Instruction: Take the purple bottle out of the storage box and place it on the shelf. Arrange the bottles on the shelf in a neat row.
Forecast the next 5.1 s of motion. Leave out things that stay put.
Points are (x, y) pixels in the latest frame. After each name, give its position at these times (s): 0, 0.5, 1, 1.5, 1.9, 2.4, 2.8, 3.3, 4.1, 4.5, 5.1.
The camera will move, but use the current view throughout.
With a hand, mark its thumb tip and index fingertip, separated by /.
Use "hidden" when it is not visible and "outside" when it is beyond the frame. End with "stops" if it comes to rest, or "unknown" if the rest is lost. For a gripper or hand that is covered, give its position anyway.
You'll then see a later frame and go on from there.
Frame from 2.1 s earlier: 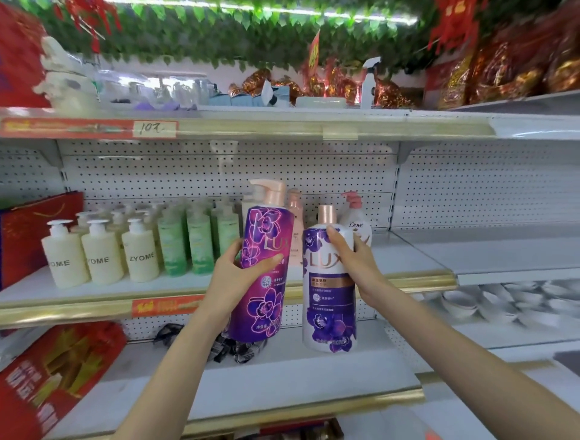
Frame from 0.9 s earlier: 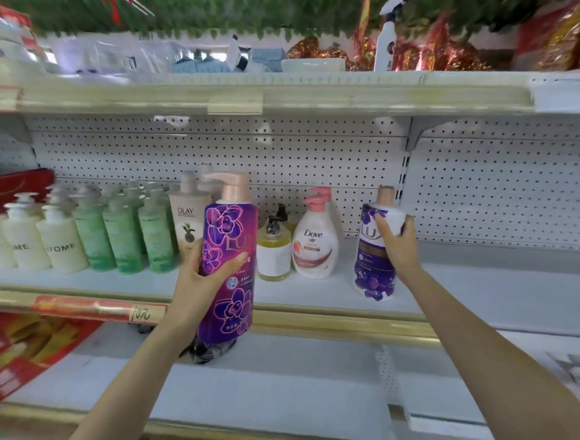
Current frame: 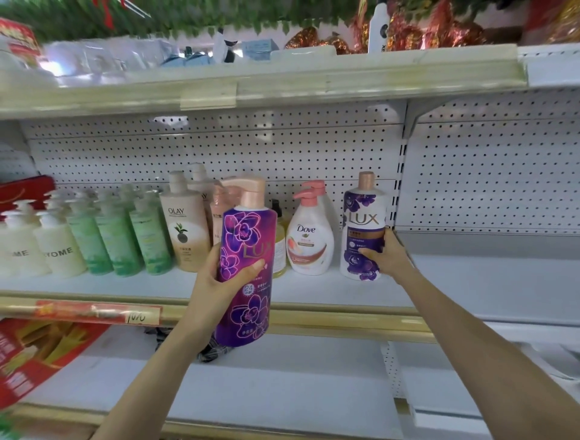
purple LUX pump bottle: (246, 272) (266, 282) (309, 290) (409, 242) (413, 239) (407, 235) stops
left hand: (259, 264)/(246, 242) (285, 278)/(273, 247) (342, 291)/(327, 258) (306, 297)/(294, 264) (303, 295)/(289, 268) (289, 290)/(280, 265) (216, 276)/(212, 238) (52, 289)/(68, 239) outside outside outside
right hand: (358, 254)/(372, 236) (307, 212)/(291, 212) (332, 215)/(333, 215) (409, 186)/(415, 194) (398, 222)/(427, 199) (393, 276)/(418, 247) (394, 261)/(428, 235) (279, 316)/(326, 267) (86, 381)/(168, 294) outside/(102, 287) outside/(78, 277)

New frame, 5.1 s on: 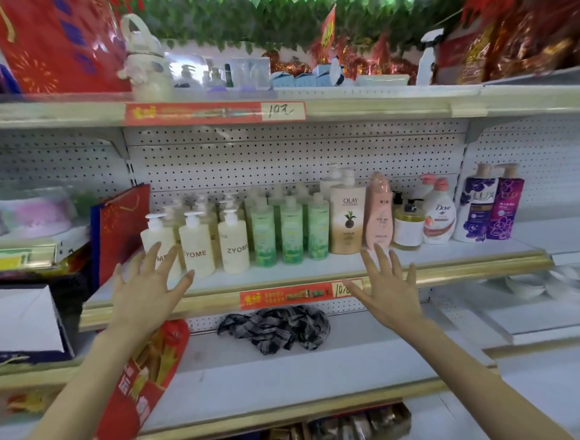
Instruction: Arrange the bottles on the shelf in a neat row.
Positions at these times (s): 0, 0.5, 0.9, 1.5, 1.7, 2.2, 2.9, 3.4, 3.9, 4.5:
cream ZYOME pump bottle: hidden hidden hidden (199, 206) (199, 206) (196, 207) (186, 198) stops
left hand: (192, 272)/(174, 244) (174, 265)/(151, 251) (168, 211)/(146, 193) (177, 193)/(178, 184) (178, 202)/(178, 196) (180, 206)/(180, 200) (181, 198)/(187, 198) (183, 196)/(185, 200) (183, 196)/(178, 200) (176, 217)/(176, 206)
right hand: (349, 280)/(363, 245) (336, 256)/(353, 246) (300, 230)/(312, 221) (198, 182)/(201, 175) (191, 191)/(193, 185) (198, 206)/(199, 198) (223, 205)/(224, 199) (224, 200)/(218, 200) (184, 199)/(189, 198) (207, 209)/(195, 210)

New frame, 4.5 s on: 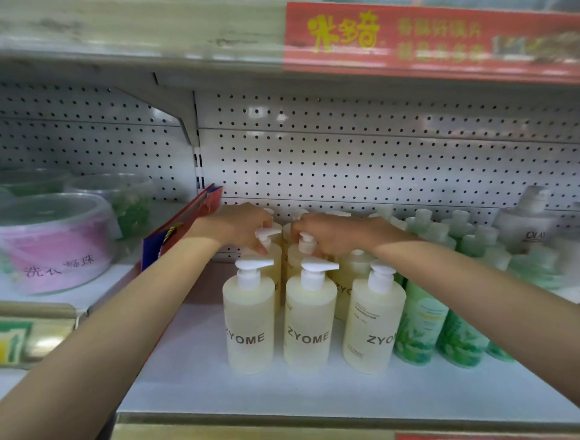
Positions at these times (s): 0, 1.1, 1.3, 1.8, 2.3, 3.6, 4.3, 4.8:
cream ZYOME pump bottle: (249, 321) (249, 321) (249, 321) (249, 321) (249, 321) (258, 312) (262, 298) (262, 299)
cream ZYOME pump bottle: (310, 318) (310, 318) (310, 318) (310, 318) (310, 318) (308, 313) (304, 299) (307, 300)
cream ZYOME pump bottle: (353, 274) (353, 274) (351, 270) (342, 270) (337, 267) (380, 284) stops
left hand: (269, 251)/(268, 232) (270, 245)/(270, 231) (270, 245)/(271, 230) (268, 246)/(271, 232) (269, 245)/(272, 231) (261, 308)/(251, 236) (265, 289)/(256, 228) (266, 293)/(255, 230)
right hand: (319, 244)/(298, 241) (318, 239)/(326, 236) (352, 265)/(341, 238) (350, 264)/(331, 237) (344, 258)/(328, 234) (308, 308)/(293, 241) (308, 293)/(292, 236) (357, 303)/(381, 252)

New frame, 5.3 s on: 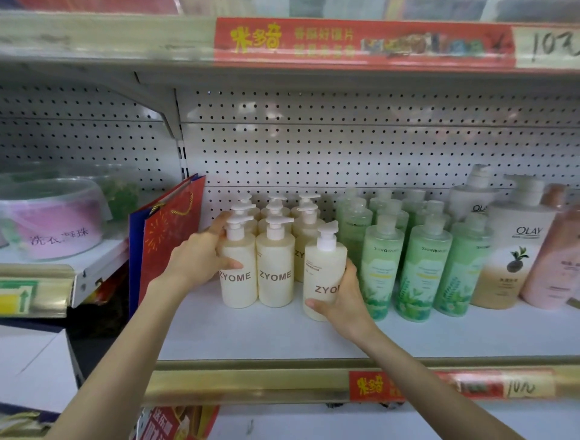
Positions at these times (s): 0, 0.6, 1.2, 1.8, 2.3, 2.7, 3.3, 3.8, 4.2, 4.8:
cream ZYOME pump bottle: (238, 268) (237, 268) (238, 267) (237, 267) (238, 267) (231, 247) stops
cream ZYOME pump bottle: (324, 277) (314, 268) stops
left hand: (239, 263)/(229, 208) (244, 279)/(208, 230) (259, 292)/(227, 261) (261, 293)/(226, 263) (266, 271)/(218, 239) (313, 162)/(299, 136) (358, 195)/(357, 180) (357, 204)/(353, 191) (355, 203)/(348, 192) (351, 204)/(349, 185)
right hand: (303, 305)/(335, 255) (289, 296)/(326, 256) (285, 292)/(325, 257) (277, 296)/(323, 255) (285, 274)/(332, 238) (347, 156)/(351, 136) (373, 202)/(372, 192) (376, 206)/(373, 190) (369, 206)/(364, 188) (411, 212)/(404, 197)

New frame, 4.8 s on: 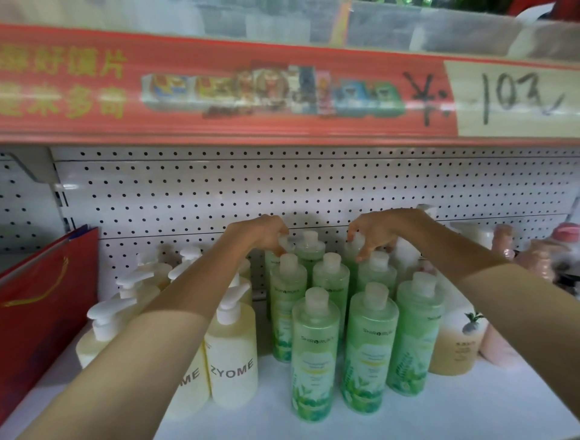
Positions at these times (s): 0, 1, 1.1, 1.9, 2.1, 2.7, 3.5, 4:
green capped bottle: (332, 283) (332, 283) (332, 283) (332, 283) (336, 294) (326, 282) (314, 275) (319, 270)
green capped bottle: (377, 276) (377, 276) (377, 276) (377, 276) (377, 276) hidden hidden (388, 283)
green capped bottle: (356, 258) (340, 253) stops
left hand: (286, 255)/(286, 228) (286, 254)/(285, 230) (286, 254)/(285, 231) (305, 230)/(293, 235) (304, 282)/(304, 256) (292, 285)/(295, 249) stops
right hand: (356, 262)/(348, 240) (332, 254)/(329, 234) (321, 252)/(328, 234) (308, 235)/(316, 235) (320, 287)/(315, 260) (326, 279)/(312, 252) (317, 274)/(303, 243) (363, 277)/(360, 257)

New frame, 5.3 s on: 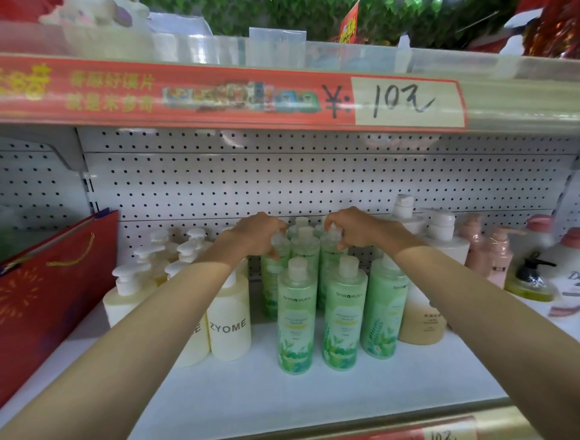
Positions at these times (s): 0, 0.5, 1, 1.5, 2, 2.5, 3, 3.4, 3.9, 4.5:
green capped bottle: (296, 318) (296, 318) (294, 318) (281, 303) (278, 295) stops
green capped bottle: (344, 314) (344, 314) (343, 314) (315, 298) (311, 293) stops
green capped bottle: (385, 306) (385, 306) (385, 306) (385, 306) (385, 306) (385, 306) (384, 302) (363, 296) (342, 287) (343, 285)
green capped bottle: (275, 275) (275, 293) hidden hidden hidden hidden hidden hidden hidden hidden
green capped bottle: (333, 261) (342, 288) (342, 288) (342, 288) (342, 288) (342, 288) (342, 288) (342, 288) hidden hidden
left hand: (279, 256)/(284, 228) (310, 251)/(300, 227) (303, 302)/(302, 255) (286, 285)/(286, 246) (283, 277)/(282, 240) (284, 276)/(284, 237) (284, 275)/(285, 234) (284, 276)/(284, 236) (283, 275)/(283, 237) (247, 283)/(199, 220)
right hand: (337, 249)/(325, 227) (322, 221)/(339, 238) (352, 302)/(334, 258) (322, 286)/(308, 248) (317, 277)/(303, 242) (338, 232)/(346, 211) (375, 331)/(393, 286) (347, 327)/(373, 304) (323, 316)/(353, 286) (289, 329)/(330, 287)

